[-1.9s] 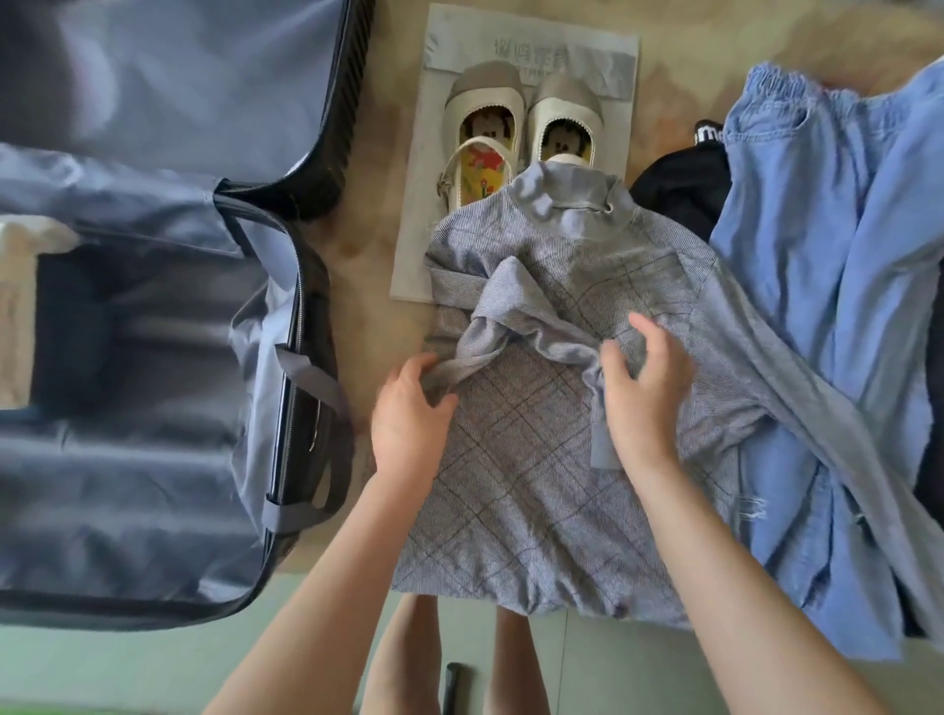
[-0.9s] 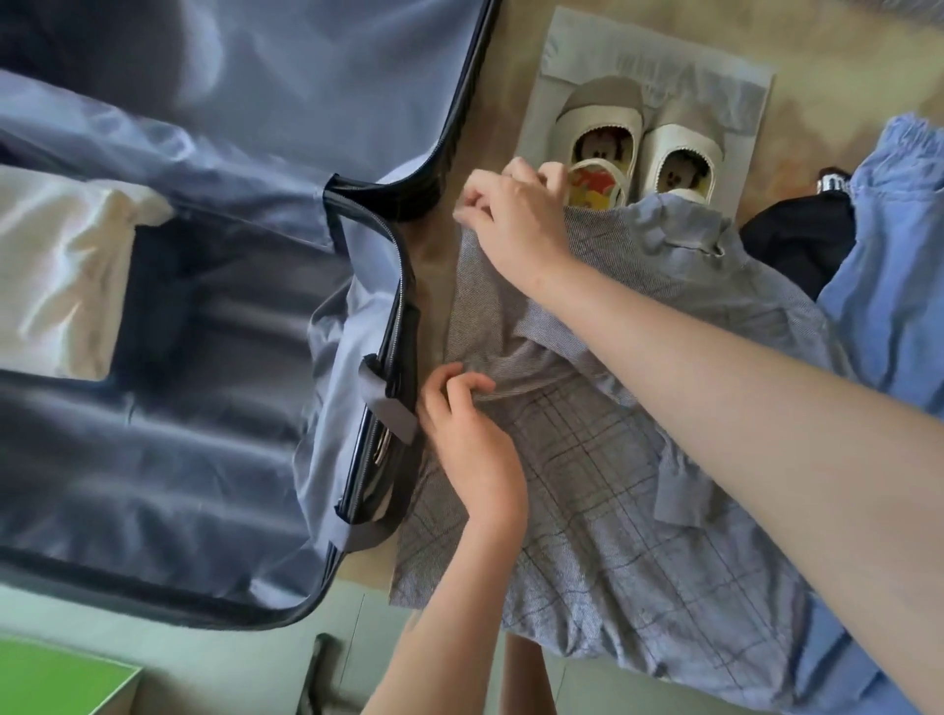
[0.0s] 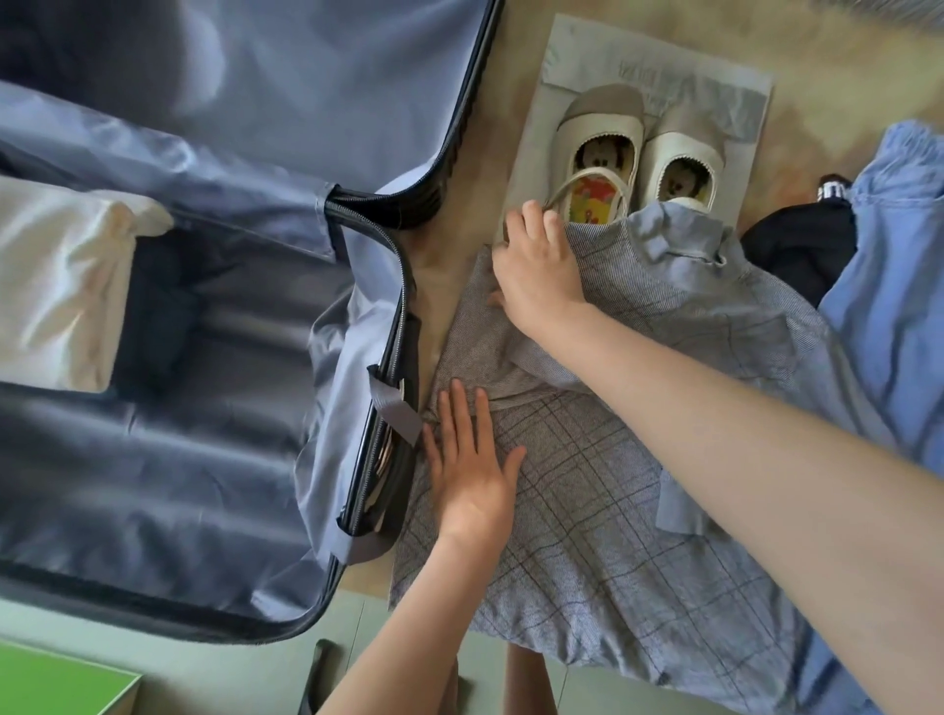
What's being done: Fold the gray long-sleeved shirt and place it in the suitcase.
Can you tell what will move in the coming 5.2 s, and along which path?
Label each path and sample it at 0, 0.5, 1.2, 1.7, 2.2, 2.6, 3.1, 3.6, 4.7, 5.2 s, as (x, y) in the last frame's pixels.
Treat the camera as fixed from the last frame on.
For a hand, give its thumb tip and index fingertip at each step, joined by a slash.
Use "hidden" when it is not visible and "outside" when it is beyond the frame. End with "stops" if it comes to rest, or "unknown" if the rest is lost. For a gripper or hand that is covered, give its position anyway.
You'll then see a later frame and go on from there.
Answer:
left hand: (513, 442)/(470, 398) (503, 441)/(478, 399) (527, 425)/(527, 363) (535, 441)/(547, 383) (523, 430)/(544, 382) (523, 374)/(539, 355) (526, 269)/(512, 260) (514, 266)/(504, 231) (496, 419)/(505, 388) (517, 384)/(523, 314)
right hand: (509, 286)/(514, 263) (459, 246)/(470, 218) (652, 403)/(675, 393) (690, 410)/(693, 417) (720, 410)/(741, 391) (740, 369)/(756, 364) (776, 349)/(770, 338) (820, 331)/(813, 322) (794, 433)/(794, 449) (689, 412)/(746, 377)

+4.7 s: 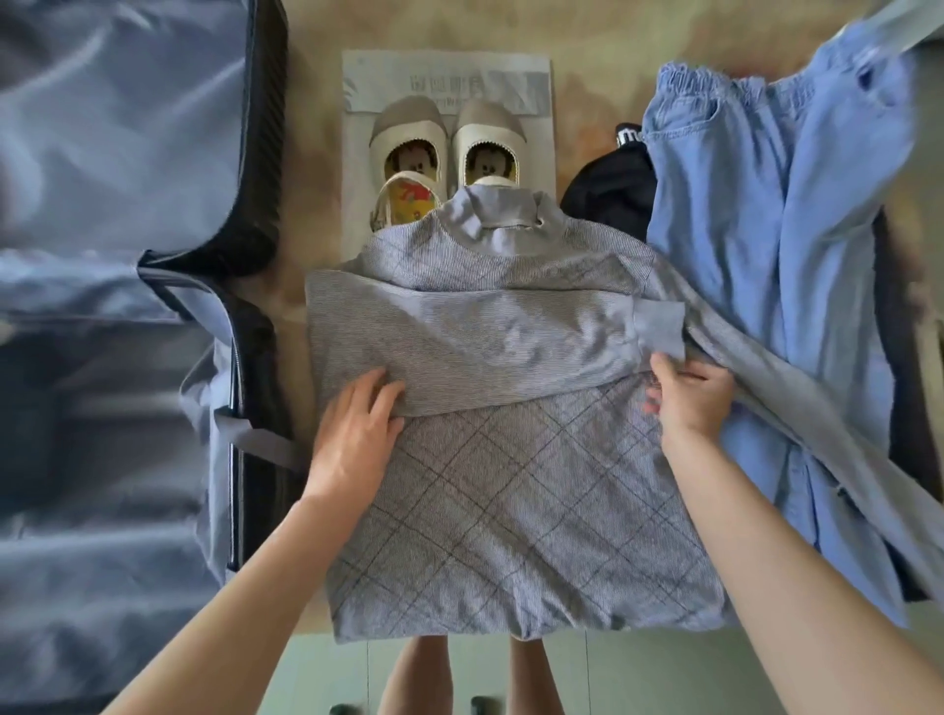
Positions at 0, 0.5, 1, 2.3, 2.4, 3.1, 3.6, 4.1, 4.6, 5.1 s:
gray long-sleeved shirt: (509, 405) (509, 406) (512, 415) (535, 413) (544, 416) (579, 427) (553, 420) (526, 406) (516, 401) (527, 400)
left hand: (389, 423)/(389, 392) (397, 384)/(380, 319) (412, 392)/(405, 341) (603, 436)/(599, 378) (611, 434)/(601, 384) (664, 480)/(664, 468) (564, 422)/(582, 432) (436, 370)/(437, 372) (472, 435)/(435, 359) (360, 338)/(380, 362)
right hand: (656, 354)/(667, 369) (564, 364)/(604, 317) (634, 368)/(649, 338) outside outside (740, 466)/(721, 430) (682, 414)/(679, 416) (598, 281)/(592, 263) (681, 340)/(688, 312) (721, 265)/(716, 267)

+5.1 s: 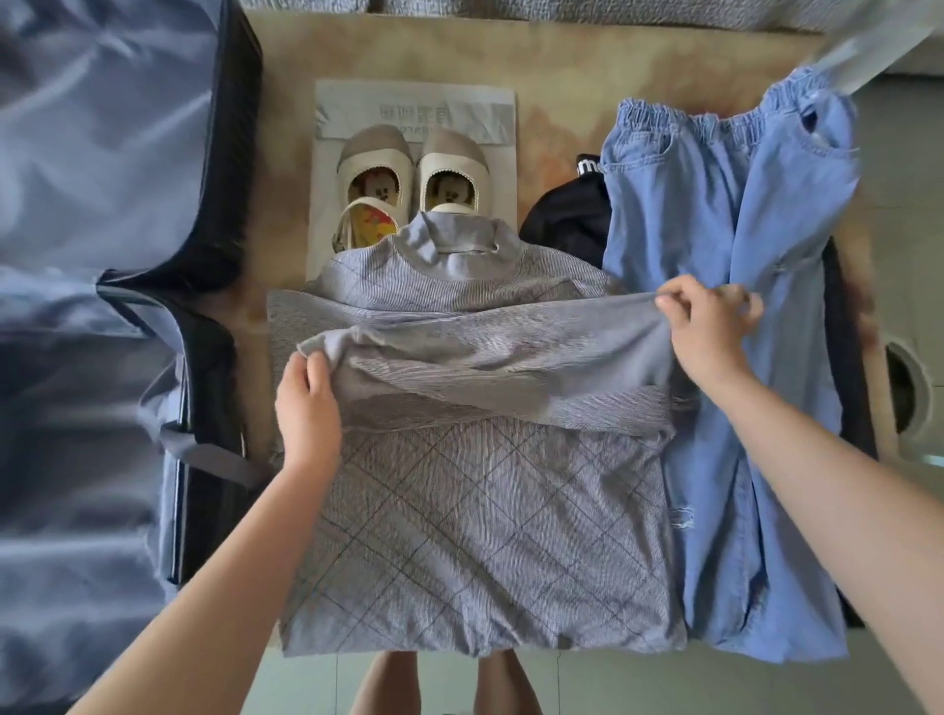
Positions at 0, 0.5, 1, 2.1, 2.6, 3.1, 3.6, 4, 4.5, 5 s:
gray long-sleeved shirt: (475, 420) (472, 419) (471, 419) (477, 427) (479, 423) (483, 420) (492, 421) (495, 426) (492, 433) (480, 432)
left hand: (312, 357)/(328, 381) (367, 356)/(344, 350) (330, 353)/(321, 349) (395, 345)/(397, 324) (609, 327)/(610, 300) (664, 275)/(656, 279) (659, 278)/(674, 249) (531, 404)/(552, 352) (402, 403)/(383, 357) (328, 405)/(269, 388)
right hand: (669, 293)/(666, 295) (601, 338)/(610, 311) (579, 407)/(580, 402) (666, 452)/(681, 419) (669, 434)/(675, 422) (677, 439)/(681, 429) (660, 460)/(653, 411) (625, 449)/(618, 416) (544, 453)/(540, 416) (402, 439)/(398, 390)

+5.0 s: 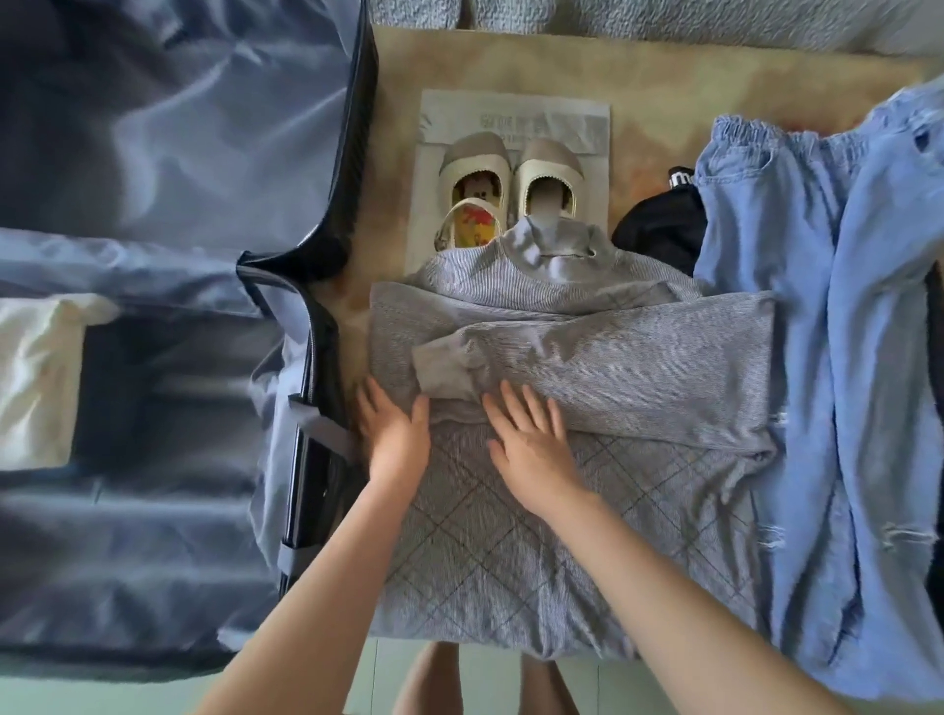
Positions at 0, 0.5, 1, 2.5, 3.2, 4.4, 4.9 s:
gray long-sleeved shirt: (568, 431) (562, 430) (566, 433) (605, 432) (599, 430) (611, 447) (612, 443)
left hand: (421, 393)/(365, 373) (412, 393)/(397, 386) (443, 428)/(450, 415) (553, 506)/(551, 424) (516, 513)/(491, 482) (576, 690)/(564, 656) (482, 649)/(473, 645)
right hand: (490, 431)/(488, 384) (456, 391)/(456, 356) (383, 336)/(422, 318) (509, 234)/(511, 238) (593, 342)/(614, 323) (575, 581)/(587, 552) (572, 643)/(595, 653)

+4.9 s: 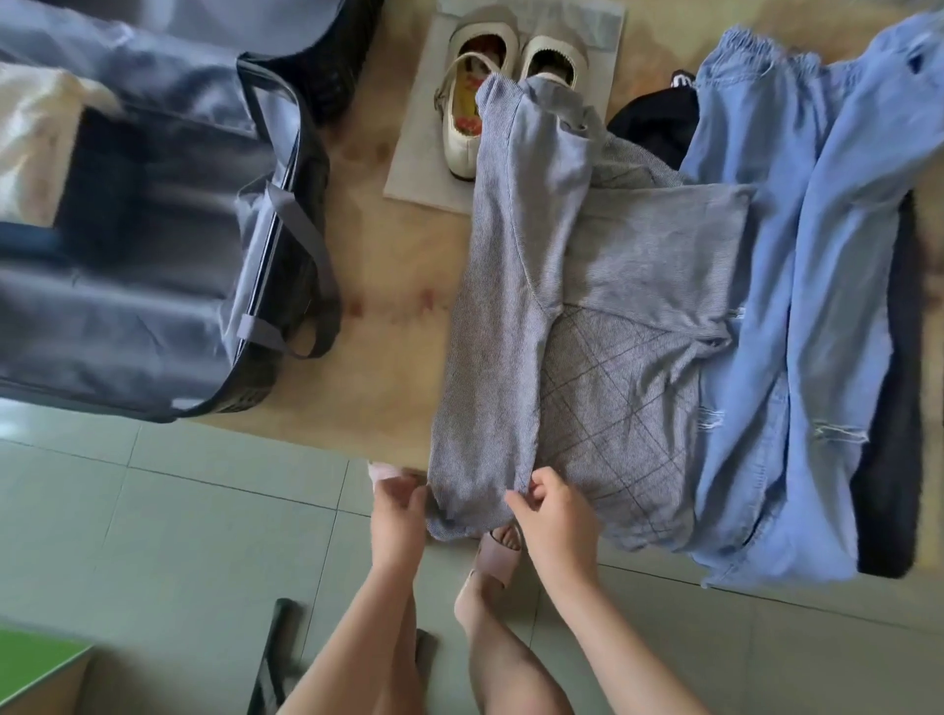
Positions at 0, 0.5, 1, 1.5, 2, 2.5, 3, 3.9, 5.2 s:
gray long-sleeved shirt: (575, 310) (570, 308) (570, 308) (573, 311) (580, 310) (581, 309) (589, 311) (590, 311) (537, 302)
left hand: (423, 488)/(415, 485) (429, 515)/(433, 523) (407, 554)/(424, 530) (433, 471)/(422, 482) (456, 435)/(445, 404) (468, 395)/(490, 344) (560, 330)/(577, 297) (748, 307)/(729, 274) (527, 241)/(513, 236)
right hand: (508, 487)/(528, 495) (488, 533)/(507, 544) (510, 539)/(520, 547) (518, 423)/(547, 406) (523, 421)/(545, 396) (531, 424)/(534, 373) (680, 369)/(710, 363) (692, 375)/(689, 367) (520, 413)/(532, 389)

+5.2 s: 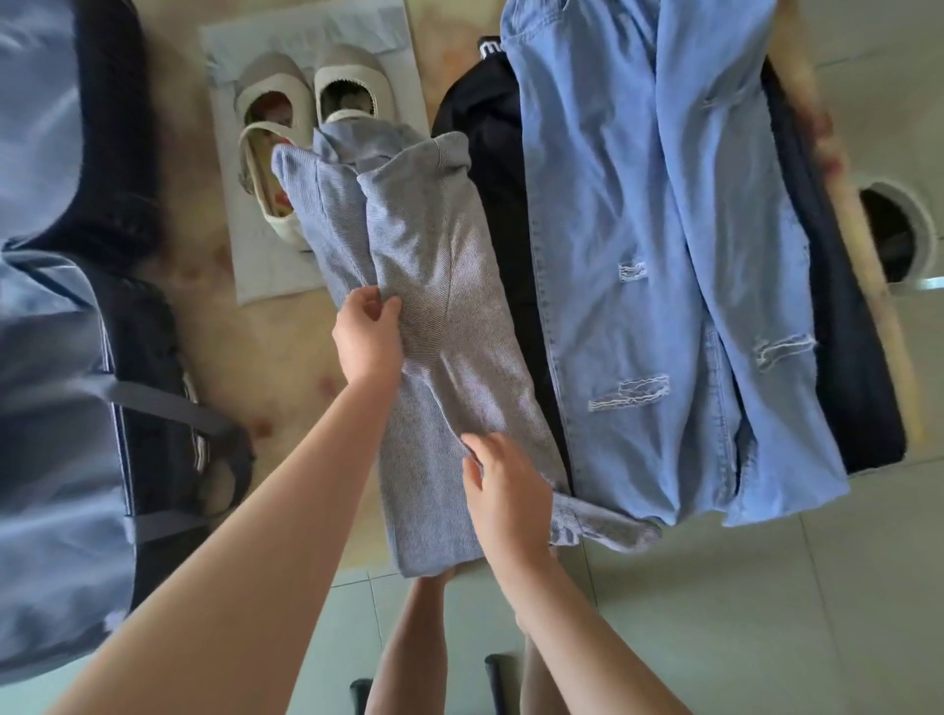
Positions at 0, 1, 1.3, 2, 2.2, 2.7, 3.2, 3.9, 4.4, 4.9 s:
left hand: (393, 296)/(380, 293) (469, 476)/(449, 442) (458, 482)/(428, 464) (482, 536)/(445, 507) (460, 547)/(436, 517) (418, 510)/(397, 493) (421, 371)/(379, 366) (385, 278)/(349, 264) (356, 215)/(348, 206) (376, 431)/(343, 417)
right hand: (462, 467)/(462, 441) (570, 574)/(585, 578) (485, 615)/(487, 602) (537, 522)/(562, 503) (536, 529)/(553, 531) (533, 515)/(550, 505) (491, 388)/(509, 363) (484, 274)/(492, 235) (368, 143)/(380, 144) (501, 382)/(510, 347)

